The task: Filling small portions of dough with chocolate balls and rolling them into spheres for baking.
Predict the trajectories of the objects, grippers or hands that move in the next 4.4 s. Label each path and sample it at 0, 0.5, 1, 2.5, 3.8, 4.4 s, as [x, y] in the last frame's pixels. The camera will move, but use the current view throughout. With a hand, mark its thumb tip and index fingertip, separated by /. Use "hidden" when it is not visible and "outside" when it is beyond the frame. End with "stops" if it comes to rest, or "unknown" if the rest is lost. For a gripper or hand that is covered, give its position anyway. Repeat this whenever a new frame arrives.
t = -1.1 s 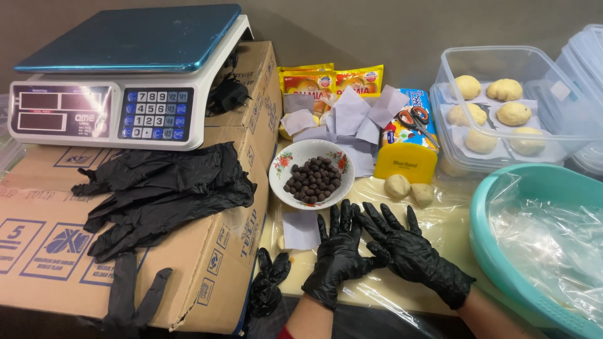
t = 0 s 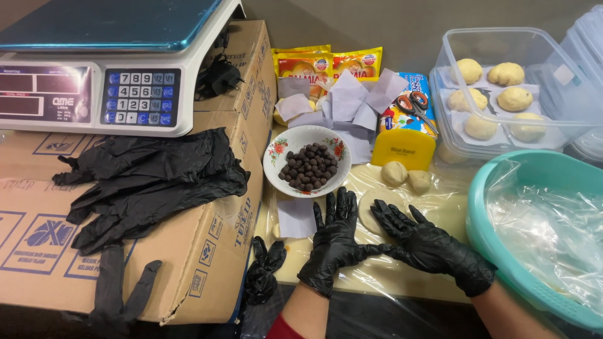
right hand: [379, 251]/[373, 215] [395, 242]/[386, 213] [392, 225]/[387, 196] [374, 250]/[364, 224] [390, 226]/[389, 196] [372, 211]/[368, 185]

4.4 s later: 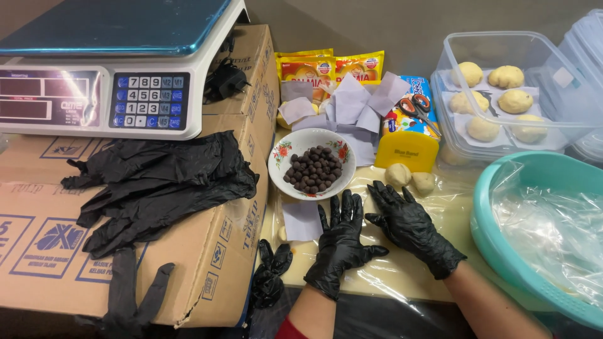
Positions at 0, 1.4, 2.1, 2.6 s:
left hand: [384, 253]/[360, 196] [394, 249]/[372, 195] [393, 246]/[365, 196] [397, 250]/[372, 201]
right hand: [375, 213]/[372, 187] [379, 218]/[373, 193] [389, 227]/[392, 192] [391, 232]/[392, 197]

